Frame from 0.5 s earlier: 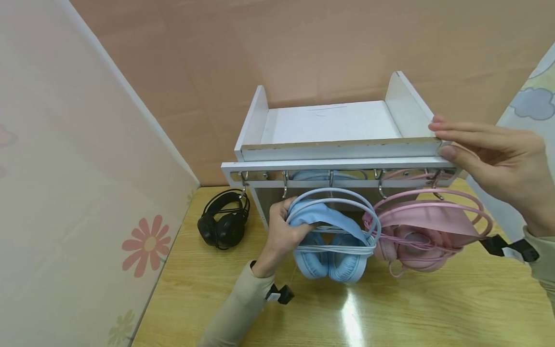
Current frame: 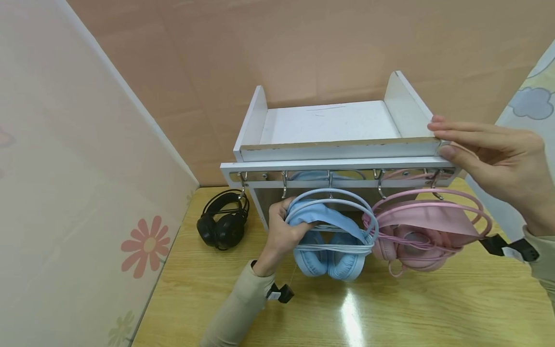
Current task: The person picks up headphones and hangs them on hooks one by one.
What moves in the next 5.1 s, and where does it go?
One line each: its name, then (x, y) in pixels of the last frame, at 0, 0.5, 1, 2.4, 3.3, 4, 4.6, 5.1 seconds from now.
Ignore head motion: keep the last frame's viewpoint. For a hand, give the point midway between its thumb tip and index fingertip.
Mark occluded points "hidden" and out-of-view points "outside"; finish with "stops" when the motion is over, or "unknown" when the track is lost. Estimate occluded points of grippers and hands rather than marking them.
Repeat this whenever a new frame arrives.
left hand: (316, 220) (317, 219) (313, 216) (300, 215) (254, 212) (215, 199) (204, 199) (211, 205)

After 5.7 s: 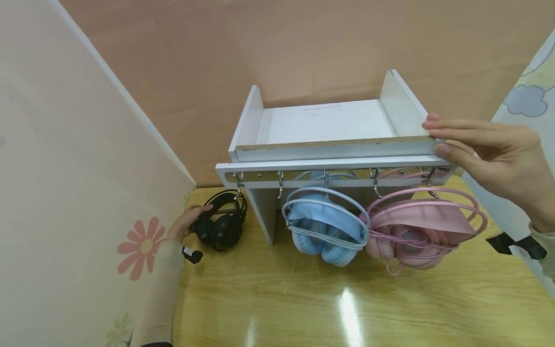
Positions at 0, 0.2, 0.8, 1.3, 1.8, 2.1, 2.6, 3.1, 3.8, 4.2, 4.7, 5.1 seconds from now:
black headphones: (219, 222) (221, 222) (223, 224) (223, 224) (222, 223) (220, 221) (215, 213) (210, 203) (208, 204) (203, 208) (201, 213) (200, 217)
left hand: (213, 209) (214, 212) (211, 213) (213, 212) (213, 205) (210, 202) (203, 193) (200, 188) (194, 192) (187, 199) (184, 205) (180, 210)

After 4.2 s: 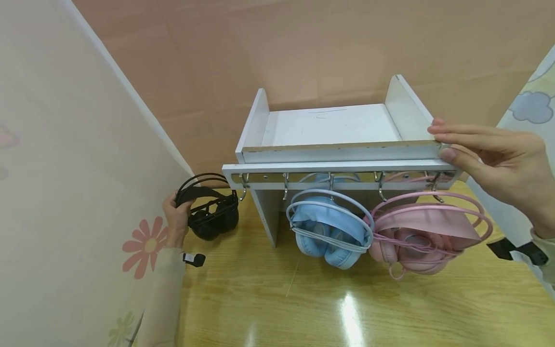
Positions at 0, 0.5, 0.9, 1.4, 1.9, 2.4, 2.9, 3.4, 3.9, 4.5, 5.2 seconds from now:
black headphones: (209, 208) (207, 213) (206, 217) (205, 222) (206, 225) (206, 228) (207, 231) (206, 235) (209, 239) (212, 241) (219, 245)
left hand: (192, 199) (190, 205) (186, 210) (185, 215) (185, 221) (185, 224) (185, 227) (184, 230) (187, 234) (190, 238) (197, 241)

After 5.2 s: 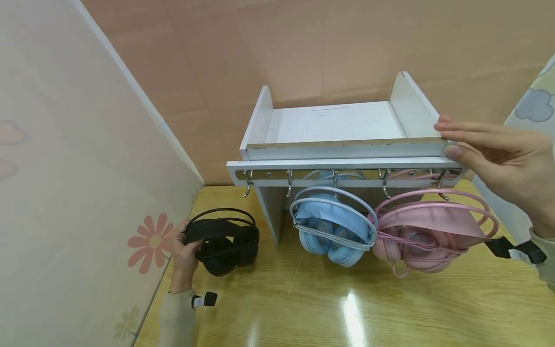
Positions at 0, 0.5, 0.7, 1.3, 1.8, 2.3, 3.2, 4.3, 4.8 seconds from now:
black headphones: (223, 242) (225, 245) (226, 246) (231, 246) (236, 247) (241, 248) (246, 245) stops
left hand: (201, 237) (202, 239) (204, 239) (208, 240) (212, 241) (217, 241) (218, 237) (216, 234) (218, 232)

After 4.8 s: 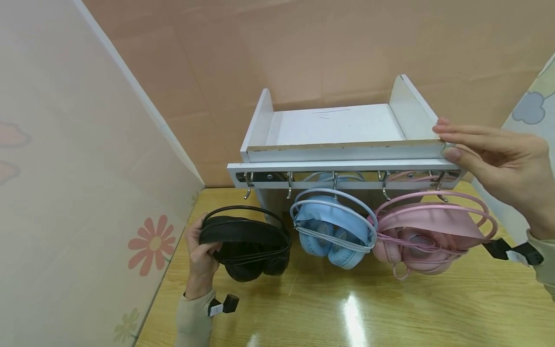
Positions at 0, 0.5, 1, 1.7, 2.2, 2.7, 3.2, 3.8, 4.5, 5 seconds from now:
black headphones: (248, 244) (249, 242) (249, 242) (250, 237) (250, 235) (250, 232) (249, 229) (251, 227) stops
left hand: (219, 234) (219, 232) (218, 232) (219, 226) (222, 221) (226, 216) (225, 214) (227, 213) (228, 216) (236, 214)

